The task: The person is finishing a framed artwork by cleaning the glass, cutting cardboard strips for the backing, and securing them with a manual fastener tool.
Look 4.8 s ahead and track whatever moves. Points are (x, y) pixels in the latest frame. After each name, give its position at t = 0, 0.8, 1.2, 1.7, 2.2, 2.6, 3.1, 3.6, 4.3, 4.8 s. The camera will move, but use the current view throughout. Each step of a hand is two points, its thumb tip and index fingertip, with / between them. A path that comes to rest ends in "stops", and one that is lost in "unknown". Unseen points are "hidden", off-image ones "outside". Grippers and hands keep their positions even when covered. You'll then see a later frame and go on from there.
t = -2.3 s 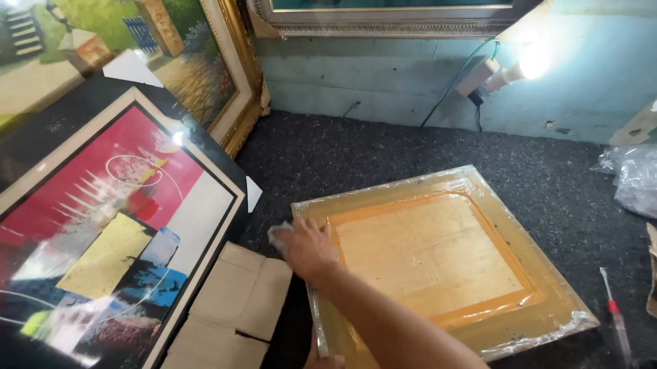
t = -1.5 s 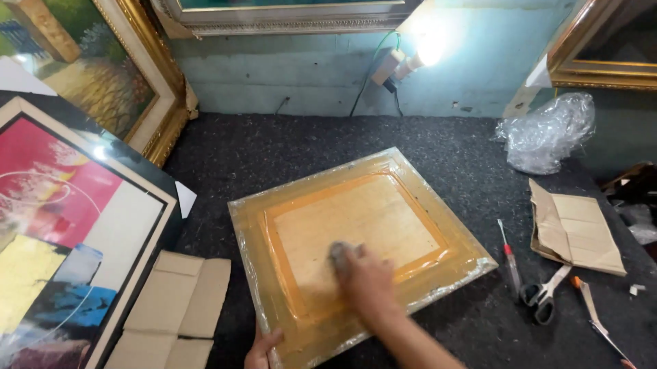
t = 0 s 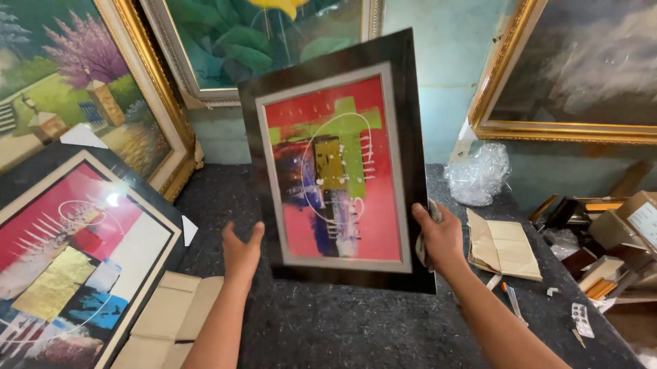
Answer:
black-framed abstract picture: (334, 172) (344, 250) stops
grey cleaning cloth: (429, 234) (421, 249) (361, 284) (367, 181) (280, 206) (301, 296) (376, 281) (353, 299) (389, 217) (351, 177)
left hand: (264, 222)/(234, 226) (276, 271)/(263, 274) (268, 278)/(265, 264) (268, 272)/(268, 263) (256, 264)/(265, 259) (270, 275)/(261, 260) stops
right hand: (414, 212)/(419, 214) (423, 257)/(426, 246) (361, 321)/(351, 295) (364, 194)/(365, 188) (278, 228)/(273, 220) (298, 334)/(289, 310) (355, 295)/(364, 280) (335, 319)/(336, 297) (377, 232)/(385, 220) (336, 189)/(348, 182)

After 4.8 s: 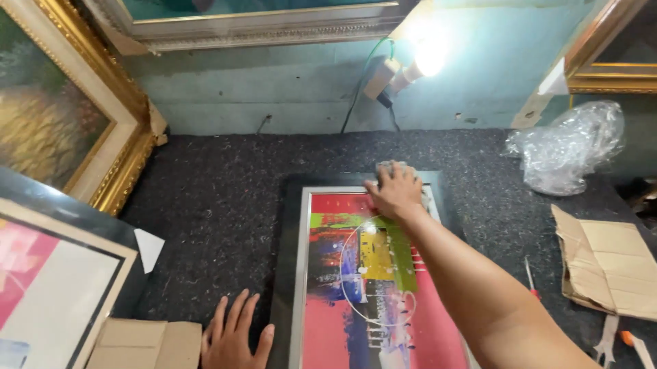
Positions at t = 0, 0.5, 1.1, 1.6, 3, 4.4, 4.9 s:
black-framed abstract picture: (375, 279) (375, 279) (375, 279) (375, 279) (353, 311) (438, 227) (395, 279)
grey cleaning cloth: (393, 172) (298, 216) outside outside outside stops
left hand: (272, 323)/(258, 297) (269, 325)/(258, 297) (269, 333)/(258, 302) (273, 342)/(259, 308) outside (400, 360)/(379, 338) (324, 364)/(315, 360)
right hand: (363, 183)/(379, 168) (277, 241)/(277, 216) outside outside (564, 340)/(543, 324) outside/(501, 356) outside

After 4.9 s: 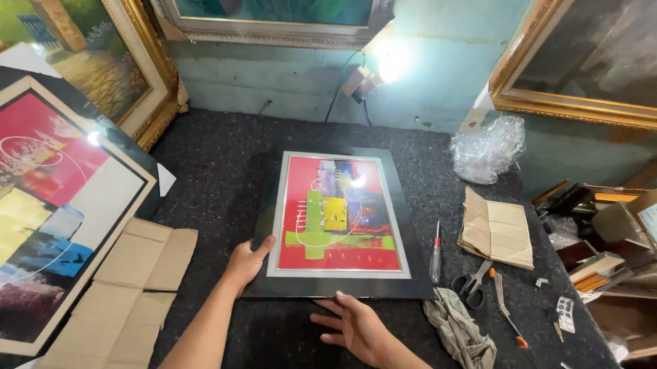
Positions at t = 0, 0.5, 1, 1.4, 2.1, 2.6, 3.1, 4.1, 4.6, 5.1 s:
black-handled scissors: (473, 283) (473, 283) (473, 283) (473, 283) (473, 283) (473, 283) (473, 283) (473, 283) (484, 275) (479, 261)
creased brown cardboard sheet: (496, 231) (496, 231) (496, 231) (496, 231) (498, 226) (474, 247) (490, 246) (447, 228) (412, 205) (393, 220)
left hand: (274, 238)/(271, 247) (271, 239)/(248, 228) (369, 301)/(353, 265) (366, 281)/(355, 267) (425, 287)/(422, 284) (463, 248)/(451, 259) (489, 260)/(464, 247) (445, 230)/(433, 230) (409, 214)/(393, 219) (382, 232)/(365, 235)
right hand: (337, 292)/(321, 293) (386, 284)/(366, 288) (430, 292)/(417, 285) (457, 282)/(439, 277) (497, 246)/(484, 238) (494, 273)/(471, 262) (512, 273)/(513, 258) (509, 263)/(502, 259) (477, 282)/(497, 279) (469, 276)/(470, 277)

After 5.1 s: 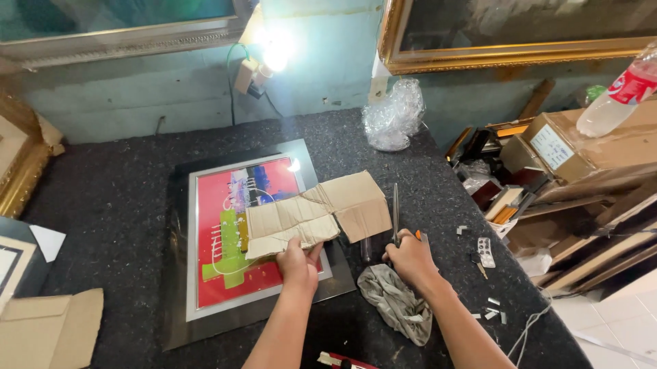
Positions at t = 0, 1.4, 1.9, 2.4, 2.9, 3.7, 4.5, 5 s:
black-handled scissors: (395, 234) (365, 225) (374, 212) (387, 203) (393, 202) (406, 220) (330, 289) (322, 283)
creased brown cardboard sheet: (316, 213) (324, 202) (324, 195) (334, 186) (346, 186) (339, 201) (293, 213) (297, 213)
left hand: (298, 233)/(286, 238) (319, 221)/(299, 209) (328, 215)/(305, 194) (332, 205)/(310, 192) (339, 207)/(326, 202) (335, 229)/(320, 213) (293, 250)/(276, 233) (298, 251)/(284, 225)
right hand: (386, 253)/(391, 252) (353, 224)/(357, 243) (361, 212)/(364, 221) (376, 204)/(376, 213) (382, 196)/(383, 211) (378, 221)/(390, 217) (324, 312)/(322, 297) (314, 301)/(312, 292)

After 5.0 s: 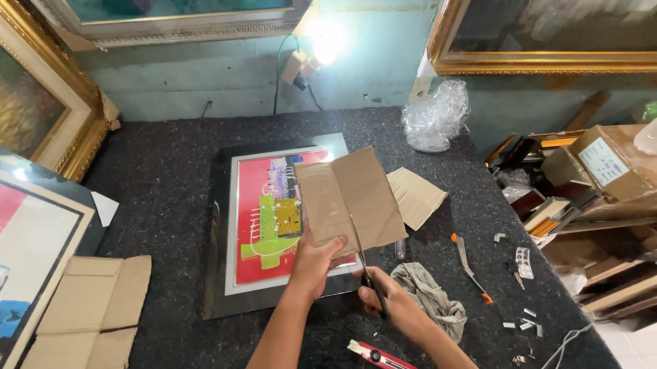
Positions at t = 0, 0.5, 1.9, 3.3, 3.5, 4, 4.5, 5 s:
black-handled scissors: (366, 272) (370, 273) (379, 264) (457, 242) (495, 238) (426, 244) (357, 272) (370, 269)
creased brown cardboard sheet: (349, 202) (353, 203) (366, 235) (385, 266) (384, 268) (335, 217) (318, 220) (333, 221)
left hand: (346, 238)/(331, 213) (348, 235)/(337, 214) (351, 222)/(338, 220) (369, 237)/(355, 237) (384, 261)/(344, 248) (343, 229)/(335, 222) (332, 229)/(316, 217) (349, 231)/(344, 224)
right hand: (358, 289)/(353, 280) (361, 287)/(359, 284) (375, 272)/(377, 290) (434, 248)/(444, 242) (465, 253)/(493, 245) (425, 257)/(408, 260) (353, 287)/(357, 290) (364, 279)/(368, 290)

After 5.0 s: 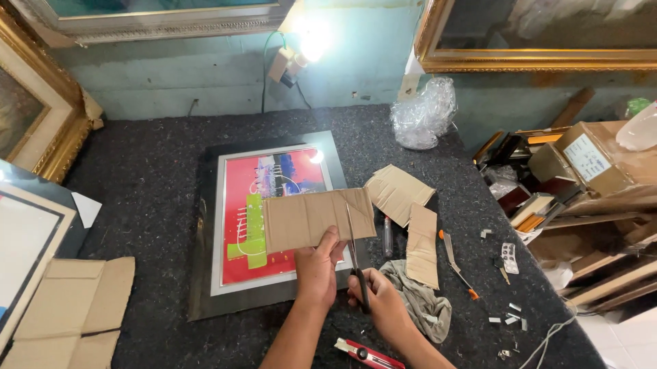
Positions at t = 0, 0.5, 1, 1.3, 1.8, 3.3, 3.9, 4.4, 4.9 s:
black-handled scissors: (356, 266) (353, 270) (349, 268) (353, 260) (347, 266) (339, 277) (342, 266) (345, 264) (360, 252)
creased brown cardboard sheet: (318, 219) (317, 228) (305, 251) (308, 254) (272, 255) (313, 231) (319, 242) (306, 249) (316, 242)
left hand: (334, 229)/(330, 222) (333, 238)/(326, 232) (331, 260)/(329, 256) (332, 264)/(331, 261) (297, 255)/(296, 257) (326, 241)/(322, 237) (335, 253)/(336, 267) (330, 257)/(333, 263) (312, 259)/(306, 250)
right hand: (350, 277)/(354, 288) (347, 276)/(354, 295) (339, 271)/(350, 289) (352, 263)/(347, 280) (346, 273)/(338, 290) (334, 283)/(354, 297) (337, 272)/(340, 288) (337, 268)/(339, 286) (345, 265)/(351, 270)

